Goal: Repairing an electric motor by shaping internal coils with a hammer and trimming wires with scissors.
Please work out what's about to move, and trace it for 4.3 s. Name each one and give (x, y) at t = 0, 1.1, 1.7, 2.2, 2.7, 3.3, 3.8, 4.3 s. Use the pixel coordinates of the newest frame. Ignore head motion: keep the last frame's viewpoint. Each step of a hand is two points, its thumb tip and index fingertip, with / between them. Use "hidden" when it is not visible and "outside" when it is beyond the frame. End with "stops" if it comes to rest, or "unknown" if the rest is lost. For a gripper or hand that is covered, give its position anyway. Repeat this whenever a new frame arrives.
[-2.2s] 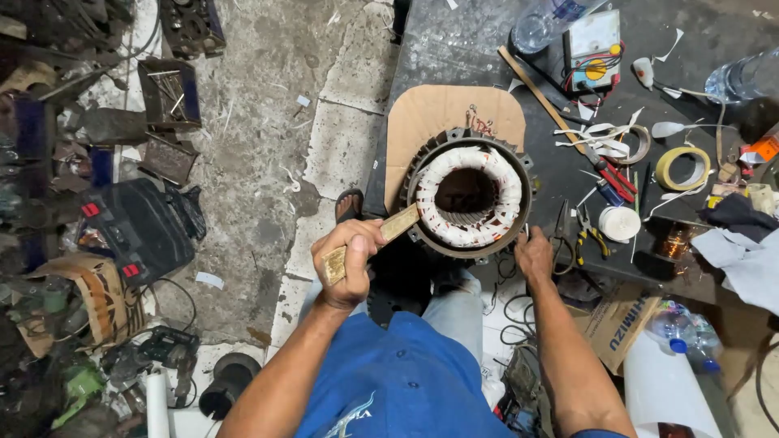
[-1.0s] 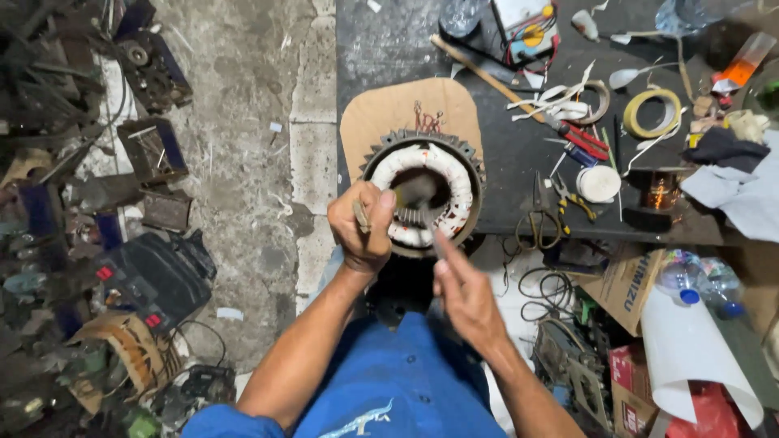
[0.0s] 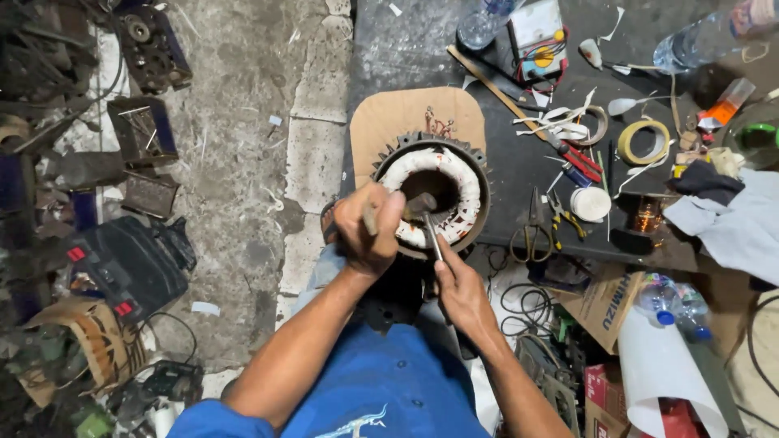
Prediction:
flat wooden stick: (370, 219) (403, 209) (410, 204) (414, 198) (416, 197) (419, 196) (414, 196) (426, 237)
yellow-tipped mallet hammer: (437, 252) (449, 245) (476, 229) (446, 252) (454, 252) (456, 249) (454, 250) (501, 229)
left hand: (397, 190)/(376, 225) (440, 186)/(407, 223) (440, 179)/(415, 217) (442, 178)/(418, 209) (441, 181)/(419, 209) (445, 186)/(419, 208) (444, 187)/(418, 210) (464, 223)/(431, 245)
right hand: (439, 265)/(433, 235) (457, 268)/(447, 236) (473, 251)/(480, 214) (449, 266)/(443, 233) (459, 269)/(450, 238) (459, 277)/(461, 238) (462, 275)/(460, 240) (509, 260)/(507, 221)

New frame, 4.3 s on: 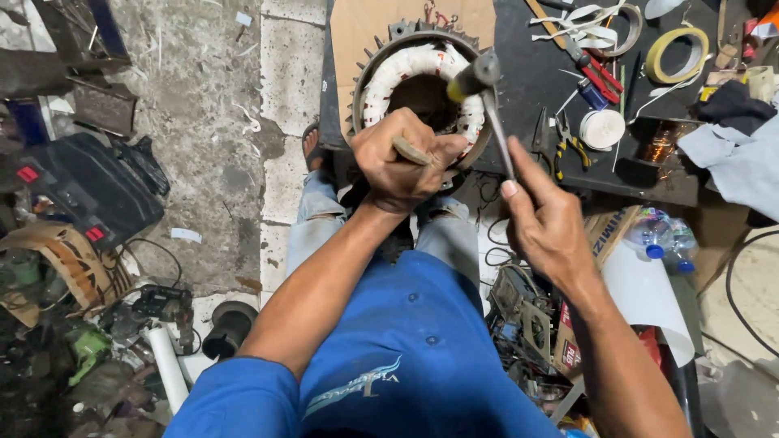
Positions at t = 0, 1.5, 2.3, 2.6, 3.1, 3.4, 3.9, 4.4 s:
flat wooden stick: (411, 151) (428, 194) (409, 162) (422, 183) (460, 170) (443, 158) (453, 173) (442, 175)
yellow-tipped mallet hammer: (503, 146) (480, 172) (485, 144) (496, 150) (539, 82) (492, 128) (497, 152) (489, 166)
left hand: (460, 131)/(417, 161) (494, 190)/(458, 190) (472, 144)/(436, 164) (484, 172)/(454, 177) (506, 175)/(484, 164) (501, 156)/(481, 156) (504, 168)/(483, 170) (496, 168)/(471, 170)
right hand: (509, 183)/(512, 136) (493, 215)/(489, 171) (513, 175)/(488, 149) (528, 195)/(507, 153) (568, 142)/(555, 82) (527, 150)/(495, 124) (543, 186)/(509, 151) (515, 194)/(492, 159)

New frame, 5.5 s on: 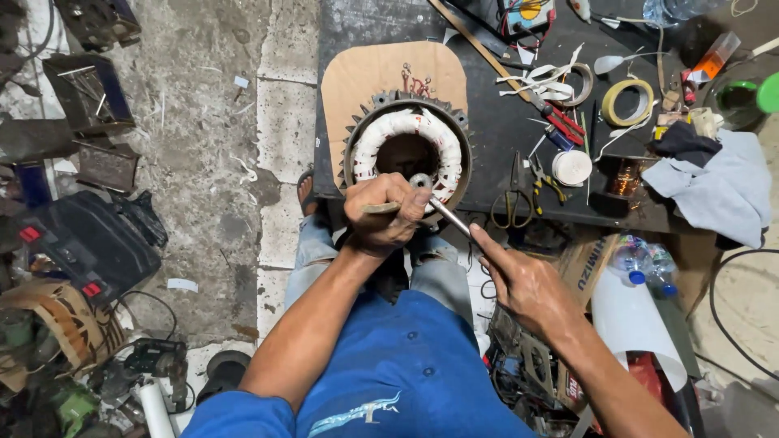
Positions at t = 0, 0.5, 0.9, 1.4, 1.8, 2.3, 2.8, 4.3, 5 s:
flat wooden stick: (381, 208) (292, 225) (317, 222) (371, 165) (393, 165) (310, 124) (354, 133) (385, 134) (387, 138)
yellow-tipped mallet hammer: (456, 221) (540, 233) (488, 253) (542, 219) (408, 235) (459, 257) (455, 238) (459, 298) (394, 228)
left hand: (426, 187)/(404, 211) (305, 198)/(299, 230) (329, 216)/(322, 198) (404, 167)/(407, 152) (425, 168)/(419, 162) (345, 127)/(354, 123) (383, 135)/(381, 139) (428, 150)/(383, 142) (424, 159)/(382, 144)
right hand: (493, 266)/(478, 225) (535, 284)/(552, 248) (485, 298)/(501, 263) (513, 261)/(538, 233) (413, 262)/(414, 234) (440, 295)/(470, 269) (443, 279)/(462, 252) (406, 300)/(441, 301) (366, 251)/(392, 236)

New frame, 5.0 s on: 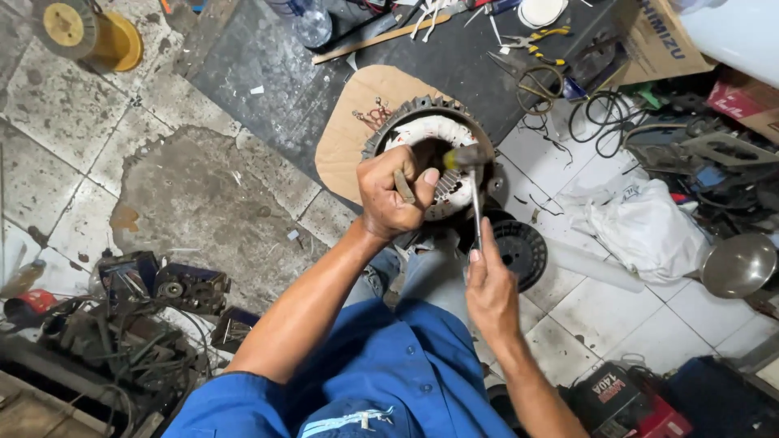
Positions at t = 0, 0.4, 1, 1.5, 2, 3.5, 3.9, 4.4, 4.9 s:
flat wooden stick: (403, 186) (397, 188) (390, 180) (391, 148) (378, 121) (395, 136) (420, 137) (428, 136) (434, 140)
yellow-tipped mallet hammer: (477, 215) (445, 230) (542, 199) (438, 220) (437, 211) (482, 227) (454, 236) (416, 217) (426, 229)
left hand: (438, 170)/(405, 191) (428, 164)/(402, 186) (422, 158)/(395, 183) (412, 139)/(389, 164) (409, 110)/(380, 134) (436, 125)/(400, 140) (461, 133)/(417, 144) (468, 134)/(424, 147) (473, 137)/(430, 152)
right hand: (480, 252)/(483, 221) (443, 265)/(441, 280) (513, 257)/(541, 220) (439, 271)/(449, 239) (438, 257)/(445, 226) (465, 275)/(487, 246) (446, 277)/(462, 249) (398, 257)/(413, 237) (413, 278)/(434, 248)

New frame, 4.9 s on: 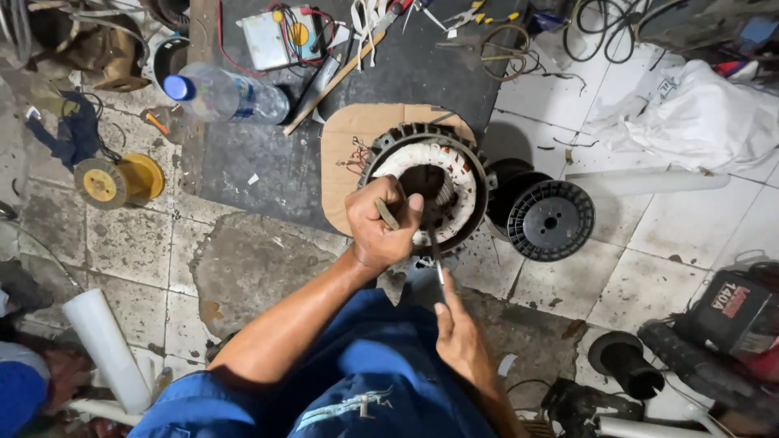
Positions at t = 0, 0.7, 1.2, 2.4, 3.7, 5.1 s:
flat wooden stick: (386, 212) (320, 227) (381, 253) (402, 221) (380, 201) (384, 203)
yellow-tipped mallet hammer: (436, 255) (480, 274) (489, 261) (426, 261) (420, 261) (448, 249)
left hand: (418, 197)/(390, 219) (335, 211)/(330, 227) (412, 243)/(386, 244) (438, 213)/(401, 221) (416, 190)/(386, 207) (417, 197)/(386, 210)
right hand: (442, 308)/(452, 270) (473, 331)/(492, 293) (482, 313)/(493, 278) (427, 300)/(434, 268) (414, 306)/(423, 275) (440, 301)/(459, 268)

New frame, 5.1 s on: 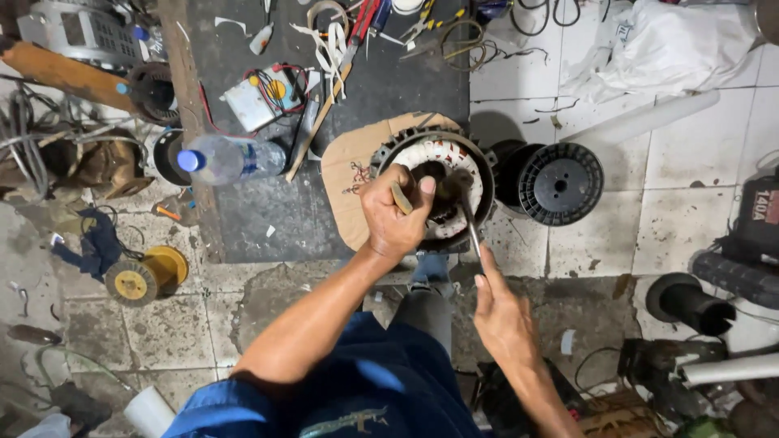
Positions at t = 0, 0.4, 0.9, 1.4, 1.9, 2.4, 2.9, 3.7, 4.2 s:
flat wooden stick: (402, 198) (403, 198) (388, 202) (413, 194) (345, 204) (324, 185) (346, 228) (402, 247) hidden
yellow-tipped mallet hammer: (472, 231) (457, 241) (450, 244) (436, 254) (499, 256) (531, 265) (557, 161) (444, 99) (416, 110)
left hand: (430, 182)/(405, 205) (431, 180)/(405, 203) (411, 187)/(394, 209) (441, 180)/(418, 200) (336, 190)/(347, 197) (337, 170)/(354, 176) (354, 214)/(353, 208) (396, 237)/(366, 229) (414, 235)/(380, 240)
right hand: (481, 282)/(489, 247) (475, 309)/(470, 254) (467, 290)/(468, 251) (439, 297)/(447, 262) (479, 308)/(503, 275) (502, 313)/(525, 284) (522, 187)/(527, 169) (445, 134)/(435, 123) (429, 139)/(410, 124)

